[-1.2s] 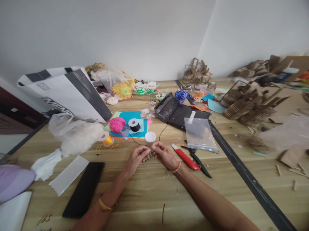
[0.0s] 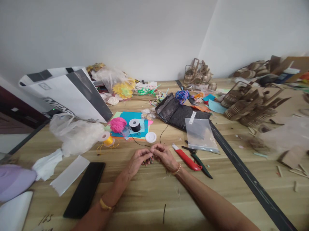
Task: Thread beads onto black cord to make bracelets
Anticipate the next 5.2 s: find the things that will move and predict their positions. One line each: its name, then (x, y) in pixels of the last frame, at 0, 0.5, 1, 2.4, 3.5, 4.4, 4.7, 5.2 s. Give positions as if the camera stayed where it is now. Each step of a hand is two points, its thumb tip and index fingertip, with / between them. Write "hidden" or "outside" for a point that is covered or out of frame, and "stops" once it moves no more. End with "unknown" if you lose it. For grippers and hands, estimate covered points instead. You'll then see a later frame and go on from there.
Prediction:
left hand: (153, 154)/(153, 158) (151, 150)/(150, 153) (150, 151)/(150, 152) (149, 149)/(148, 151) (152, 153)/(152, 156) (149, 150)/(148, 153) stops

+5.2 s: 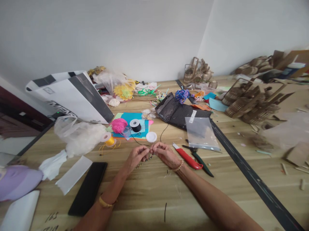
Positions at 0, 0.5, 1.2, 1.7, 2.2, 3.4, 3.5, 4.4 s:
right hand: (154, 150)/(155, 151) (153, 151)/(154, 152) (151, 151)/(151, 154) (149, 150)/(150, 154) (151, 152)/(151, 155) (152, 153)/(153, 156) (152, 154)/(152, 157) (152, 152)/(150, 155)

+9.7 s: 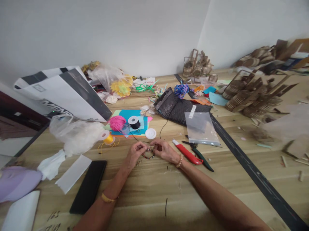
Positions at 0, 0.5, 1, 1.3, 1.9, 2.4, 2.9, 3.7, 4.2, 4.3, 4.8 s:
right hand: (153, 151)/(150, 146) (156, 148)/(149, 144) (155, 150)/(151, 145) (155, 149)/(152, 149) (151, 150)/(151, 150) (147, 152)/(147, 152) (148, 150)/(150, 147) (149, 150)/(150, 153) (150, 149)/(151, 151) stops

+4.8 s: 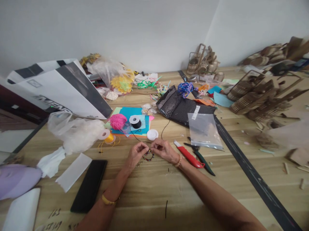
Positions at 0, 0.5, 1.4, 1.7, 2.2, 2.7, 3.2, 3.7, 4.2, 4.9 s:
right hand: (151, 150)/(152, 151) (152, 148)/(152, 149) (152, 147)/(153, 149) (152, 147)/(154, 148) (154, 145)/(156, 145) (152, 148)/(151, 151) (151, 148)/(151, 148) (148, 150)/(150, 150) (151, 151)/(151, 150) (150, 149)/(152, 154)

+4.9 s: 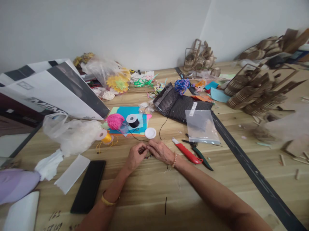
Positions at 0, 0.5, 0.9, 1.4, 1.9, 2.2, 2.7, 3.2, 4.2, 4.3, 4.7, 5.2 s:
right hand: (148, 147)/(150, 152) (148, 145)/(150, 149) (148, 145)/(151, 148) (147, 148)/(147, 152) (146, 153)/(145, 155) (147, 153)/(147, 153) (150, 146)/(148, 148) (148, 151)/(146, 154) (149, 146)/(150, 147) (149, 144)/(150, 146) (149, 144)/(148, 146) (150, 142)/(152, 146)

